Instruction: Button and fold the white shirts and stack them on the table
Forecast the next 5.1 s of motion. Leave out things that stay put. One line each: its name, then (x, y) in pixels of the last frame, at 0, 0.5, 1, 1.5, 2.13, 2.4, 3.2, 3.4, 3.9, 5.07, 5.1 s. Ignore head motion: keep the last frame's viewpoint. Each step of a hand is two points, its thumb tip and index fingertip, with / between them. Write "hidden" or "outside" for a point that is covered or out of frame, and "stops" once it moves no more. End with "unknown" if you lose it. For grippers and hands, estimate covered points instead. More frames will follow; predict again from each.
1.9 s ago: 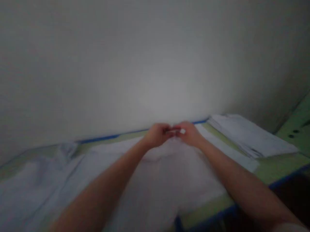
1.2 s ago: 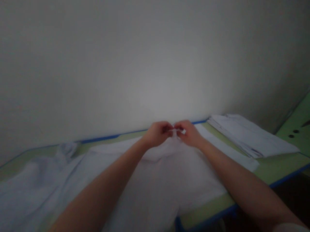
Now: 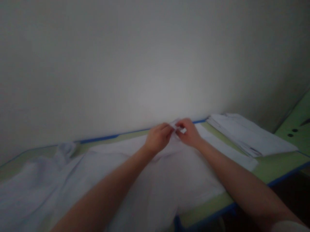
left hand: (172, 131)/(174, 132) (172, 129)/(174, 129) (173, 130)/(174, 130) (170, 133)/(171, 134) (170, 130)/(170, 133) (170, 131)/(170, 134) (168, 134)/(167, 138) (164, 136)/(165, 124) (167, 132)/(167, 132) (166, 127)/(169, 121) (166, 127)/(170, 119)
right hand: (177, 131)/(177, 127) (177, 129)/(178, 128) (177, 130)/(177, 131) (175, 131)/(178, 130) (172, 130)/(173, 130) (172, 131)/(171, 132) (172, 134)/(173, 136) (172, 131)/(171, 133) (170, 133)/(171, 125) (172, 134)/(173, 119) (172, 133)/(172, 120)

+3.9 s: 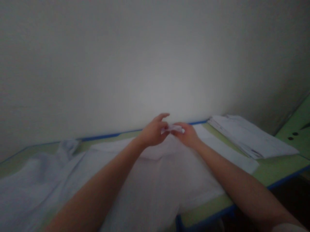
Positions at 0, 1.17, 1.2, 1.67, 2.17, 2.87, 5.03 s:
left hand: (168, 132)/(168, 132) (168, 127)/(170, 121) (168, 127)/(171, 120) (165, 128)/(166, 122) (160, 150)/(158, 143) (167, 148)/(168, 149) (137, 145)/(138, 138)
right hand: (172, 133)/(172, 126) (174, 134)/(174, 119) (174, 133)/(174, 121) (200, 120)/(200, 114) (200, 127)/(202, 125) (206, 133)/(205, 131) unknown

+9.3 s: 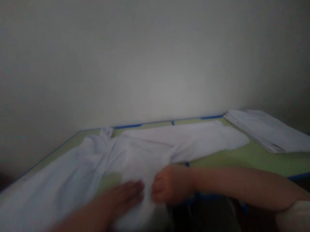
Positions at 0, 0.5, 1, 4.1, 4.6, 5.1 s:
white long-sleeved shirt: (172, 145) (172, 141) (174, 138) (178, 142) stops
left hand: (119, 226)/(143, 198) (144, 146)/(147, 140) (157, 111)/(155, 113) (129, 162)/(131, 163) (173, 136)/(172, 135) (168, 132)/(166, 134)
right hand: (160, 202)/(161, 201) (148, 135)/(149, 139) (166, 158)/(166, 141) (245, 141)/(240, 139) (235, 138)/(233, 134) (231, 128)/(233, 129)

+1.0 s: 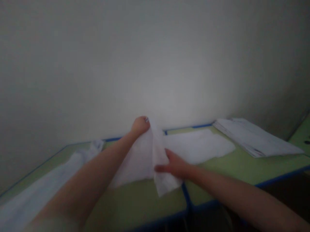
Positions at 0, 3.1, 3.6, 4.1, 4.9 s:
white long-sleeved shirt: (167, 148) (171, 152) (170, 153) (170, 152) (172, 144)
left hand: (150, 122)/(148, 124) (121, 177)/(123, 177) (166, 146)/(165, 145) (161, 143)/(160, 144) unknown
right hand: (158, 169)/(159, 152) (233, 148)/(228, 146) (224, 145)/(222, 141) (220, 136)/(222, 137) (194, 136)/(191, 136)

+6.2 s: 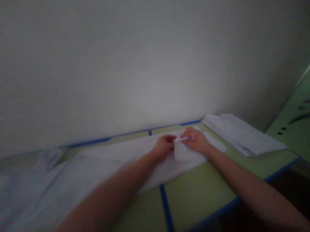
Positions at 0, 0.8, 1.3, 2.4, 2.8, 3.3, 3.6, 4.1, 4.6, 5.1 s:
left hand: (180, 144)/(177, 139) (179, 141)/(179, 139) (181, 141)/(182, 141) (180, 142)/(181, 140) (178, 142)/(179, 142) (177, 142)/(178, 141) (179, 143)/(180, 140) (178, 142)/(179, 137) (178, 145)/(181, 138) (174, 140)/(177, 142)

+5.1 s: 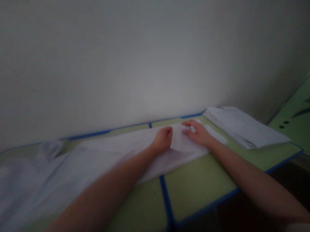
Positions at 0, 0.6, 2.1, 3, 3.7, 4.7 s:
white long-sleeved shirt: (150, 141) (156, 156) (153, 151) (157, 145) (156, 148) (167, 156)
left hand: (174, 132)/(177, 134) (176, 128)/(178, 121) (82, 203)/(92, 167) (70, 226)/(76, 187) (113, 170)/(122, 146) (197, 123)/(198, 119)
right hand: (184, 132)/(182, 125) (181, 138)/(178, 122) unknown

